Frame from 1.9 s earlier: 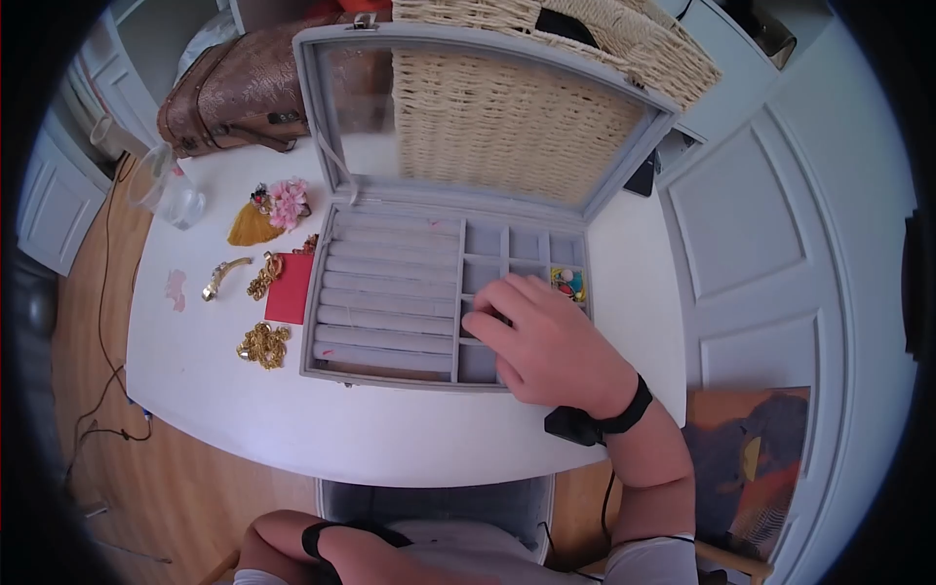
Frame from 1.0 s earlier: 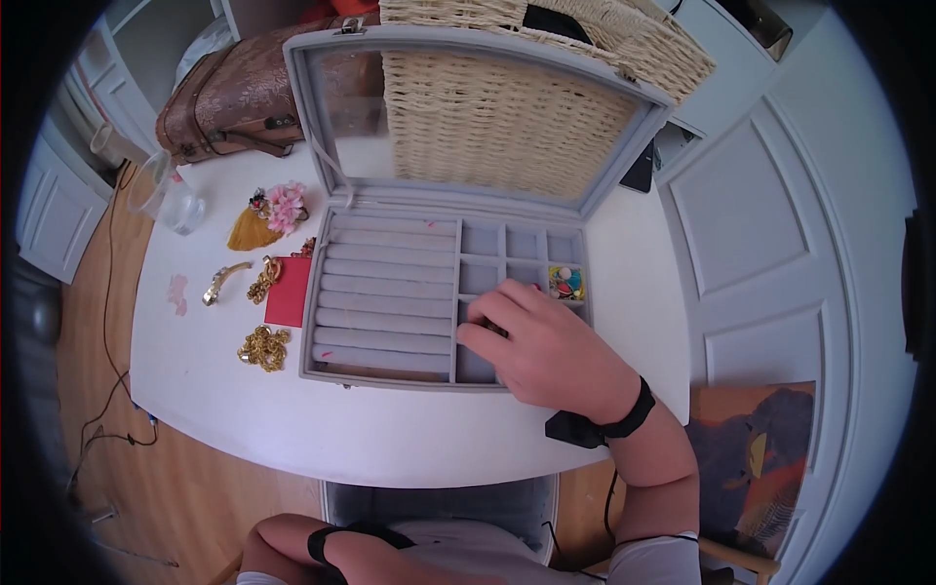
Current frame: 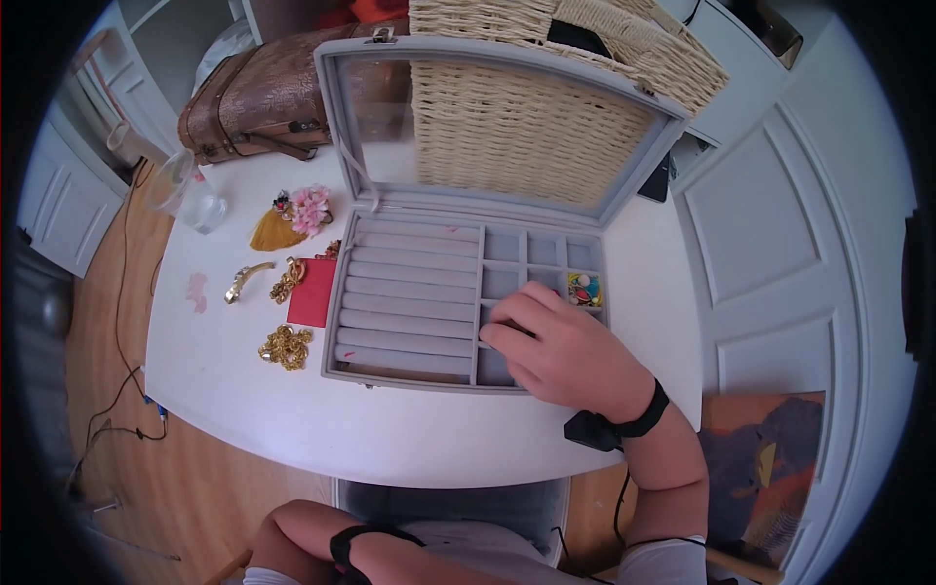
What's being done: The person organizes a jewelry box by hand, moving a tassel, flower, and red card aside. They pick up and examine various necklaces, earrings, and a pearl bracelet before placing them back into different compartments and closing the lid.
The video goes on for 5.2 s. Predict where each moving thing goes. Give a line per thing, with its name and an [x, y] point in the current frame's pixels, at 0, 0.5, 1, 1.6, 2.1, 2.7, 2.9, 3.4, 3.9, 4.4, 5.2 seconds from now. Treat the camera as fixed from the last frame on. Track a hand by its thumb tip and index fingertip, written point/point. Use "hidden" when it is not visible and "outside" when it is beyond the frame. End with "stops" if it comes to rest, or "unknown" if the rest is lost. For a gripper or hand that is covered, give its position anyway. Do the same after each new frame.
antique gold dangling earring: hidden hidden hidden [519, 307] [457, 362] [262, 208] [292, 221] [310, 253] [309, 256] [326, 279] [326, 279]
left hand: outside outside outside [411, 277]/[451, 300] [425, 304]/[474, 329] [263, 209]/[270, 194] [295, 231]/[298, 220] [309, 261]/[311, 243] [306, 261]/[311, 240] [301, 265]/[309, 255] [328, 247]/[327, 246]
right hand: [516, 350]/[497, 338] [517, 350]/[499, 337] [514, 349]/[495, 335] [518, 327]/[507, 302] [469, 378]/[448, 346] [484, 353]/[469, 327] [484, 356]/[471, 334] [483, 357]/[472, 339] [492, 343]/[481, 329] [539, 292]/[531, 283] [556, 301]/[549, 287]

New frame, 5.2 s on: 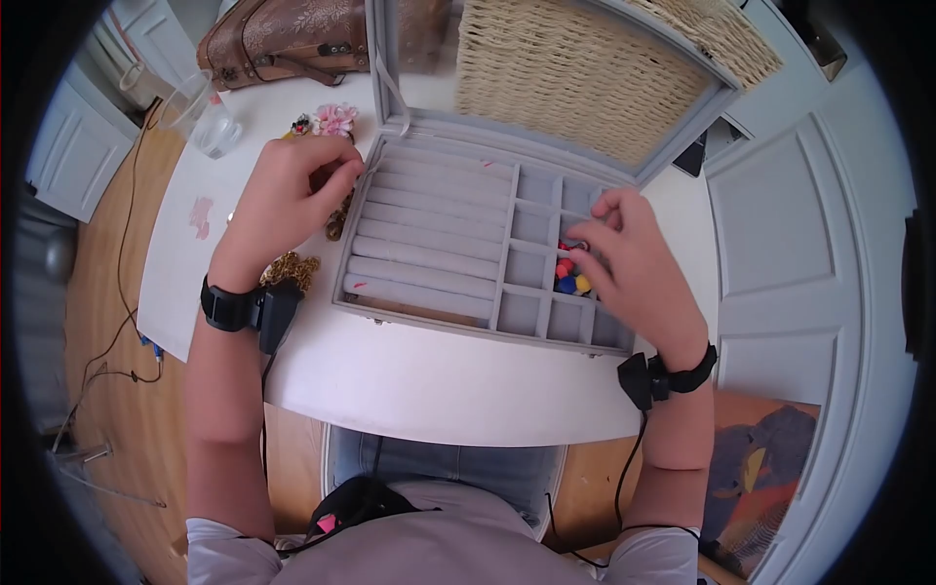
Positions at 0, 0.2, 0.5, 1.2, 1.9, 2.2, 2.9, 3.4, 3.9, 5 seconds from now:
red beaded earring with gold cap: [573, 246] [573, 246] [587, 226] [476, 291] [475, 279] [475, 275] [471, 277] [472, 277] [471, 278] [473, 285]
left hand: [350, 166]/[348, 167] [371, 185]/[369, 184] [383, 202]/[382, 201] [442, 290]/[450, 279] [437, 258]/[444, 254] stops
right hand: [589, 252]/[584, 237] [589, 256]/[589, 245] [592, 244]/[597, 234] [487, 311]/[505, 291] [493, 294]/[506, 264] [490, 302]/[506, 263] [489, 305]/[498, 266] [489, 307]/[496, 269] [490, 308]/[497, 276] [494, 314]/[499, 283]

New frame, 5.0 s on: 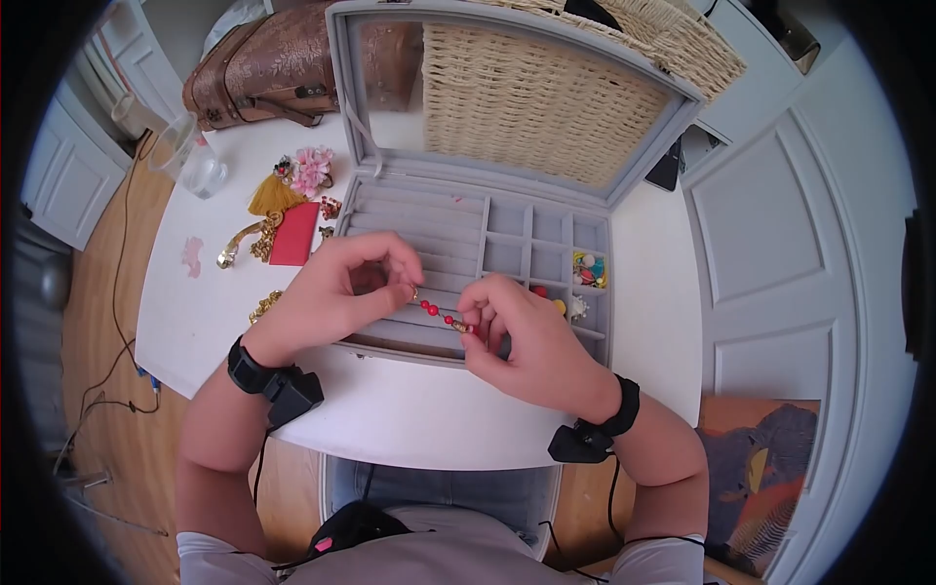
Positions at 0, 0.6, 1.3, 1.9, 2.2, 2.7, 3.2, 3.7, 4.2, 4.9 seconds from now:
red beaded earring with gold cap: [446, 319] [450, 316] [453, 310] [412, 271] [408, 274] [418, 270] [418, 290] [422, 308] [421, 328] [453, 334]
left hand: [407, 295]/[415, 284] [405, 296]/[418, 283] [406, 306]/[422, 294] [393, 261]/[409, 258] [390, 250]/[409, 250] [390, 264]/[416, 265] [394, 285]/[421, 283] [404, 303]/[428, 304] [410, 315]/[427, 319] [408, 346]/[430, 328]
right hand: [469, 345]/[471, 316] [473, 341]/[476, 311] [473, 318]/[485, 285] [467, 331]/[473, 289] [468, 332]/[471, 293] [465, 336]/[464, 305] [466, 339]/[463, 310] [467, 340]/[463, 310] [455, 374]/[423, 339] [462, 346]/[455, 320]

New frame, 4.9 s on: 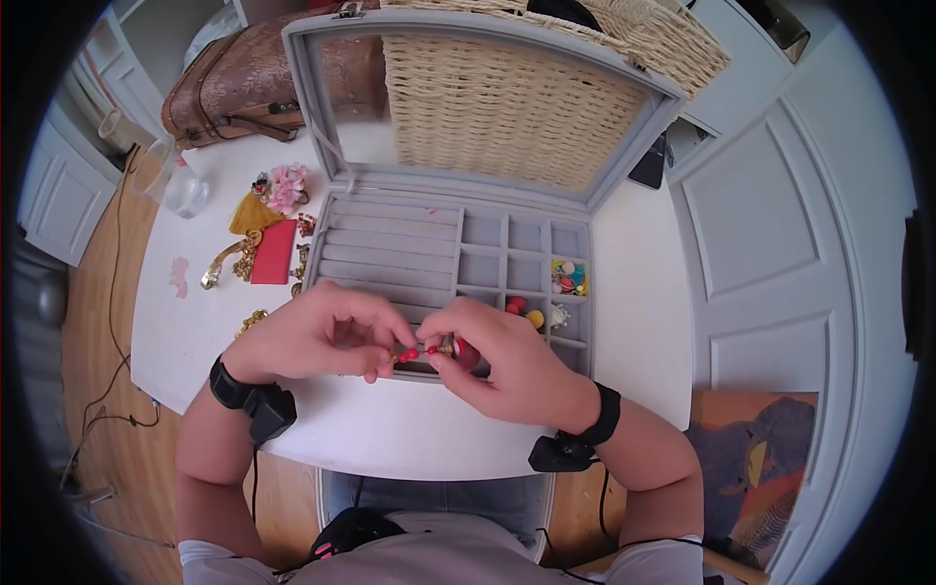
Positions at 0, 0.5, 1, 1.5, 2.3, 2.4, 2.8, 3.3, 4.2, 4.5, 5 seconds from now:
red beaded earring with gold cap: [427, 351] [428, 346] [430, 340] [432, 340] [435, 334] [435, 338] [421, 359] [433, 359] [423, 353] [421, 368] [421, 369]
left hand: [383, 364]/[405, 345] [382, 360]/[388, 355] [382, 346]/[395, 345] [380, 355]/[395, 350] [387, 342]/[393, 339] [388, 339]/[394, 335] [403, 355]/[407, 345] [414, 355]/[417, 348] [403, 351]/[414, 344] [401, 372]/[418, 363] [402, 375]/[417, 366]
right hand: [436, 362]/[427, 338] [437, 357]/[439, 337] [440, 351]/[443, 333] [442, 343]/[447, 329] [442, 346]/[453, 328] [440, 352]/[452, 335] [426, 371]/[432, 338] [427, 371]/[434, 336] [434, 358]/[436, 342] [434, 365]/[434, 351] [435, 368]/[430, 355]

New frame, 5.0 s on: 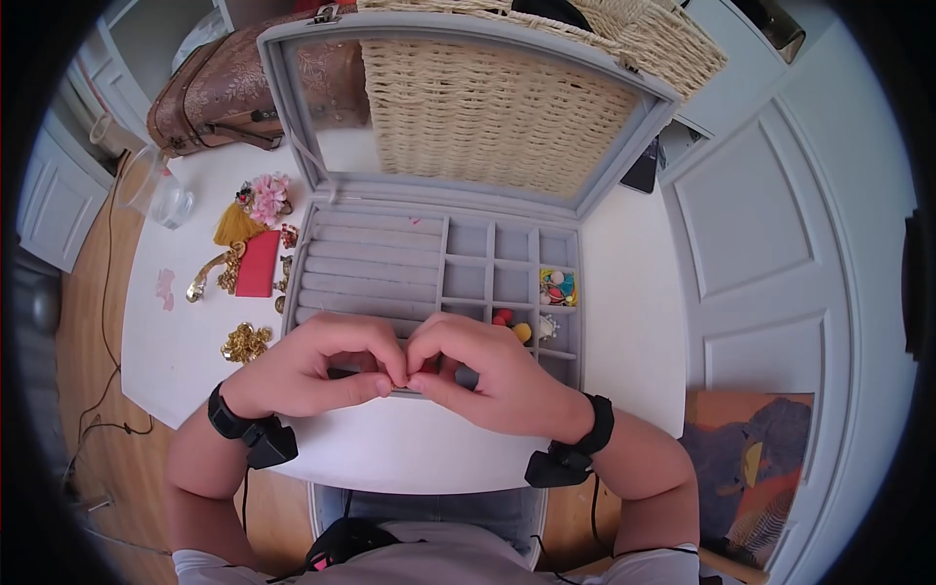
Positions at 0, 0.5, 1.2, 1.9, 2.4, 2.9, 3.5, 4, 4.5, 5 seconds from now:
red beaded earring with gold cap: [405, 386] [416, 382] [421, 377] [422, 378] [419, 376] [410, 356] [396, 345] [388, 338] stops
left hand: [385, 392]/[400, 384] [386, 398]/[392, 392] [390, 398]/[397, 390] [389, 395]/[396, 386] [390, 398]/[394, 385] [382, 374]/[380, 355] [372, 339]/[369, 319] [362, 331]/[361, 308] [353, 326]/[351, 305] [351, 322]/[348, 303]
right hand: [419, 384]/[413, 372] [414, 393]/[416, 375] [413, 394]/[418, 374] [414, 393]/[418, 374] [413, 391]/[416, 370] [418, 379]/[415, 345] [420, 389]/[400, 363] stops

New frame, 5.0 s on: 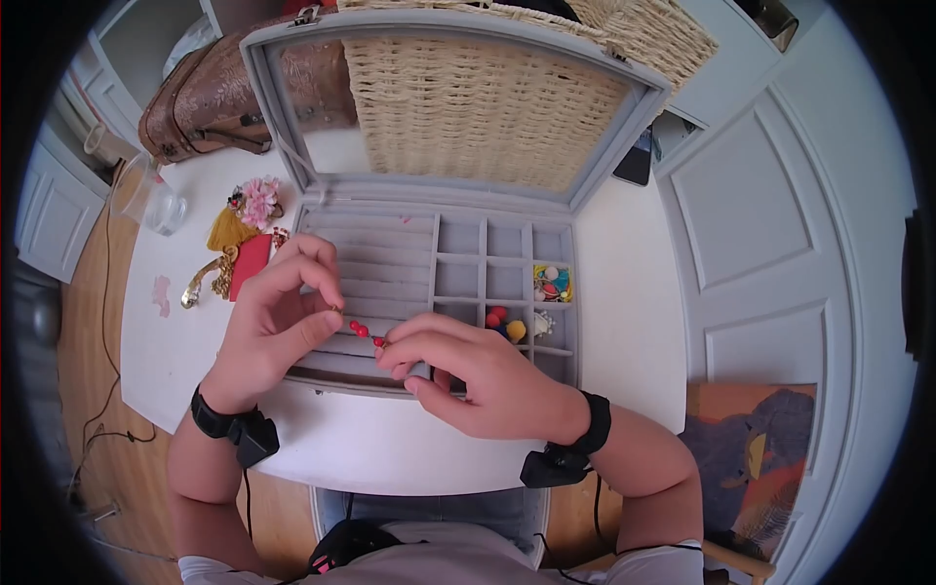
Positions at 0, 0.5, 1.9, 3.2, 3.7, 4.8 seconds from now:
red beaded earring with gold cap: [373, 338] [374, 335] [376, 324] [397, 369] [397, 368] [222, 225]
left hand: [341, 324]/[337, 305] [338, 314]/[337, 295] [342, 311]/[345, 304] [378, 369]/[388, 359] [388, 389]/[390, 367] [201, 217]/[190, 214]

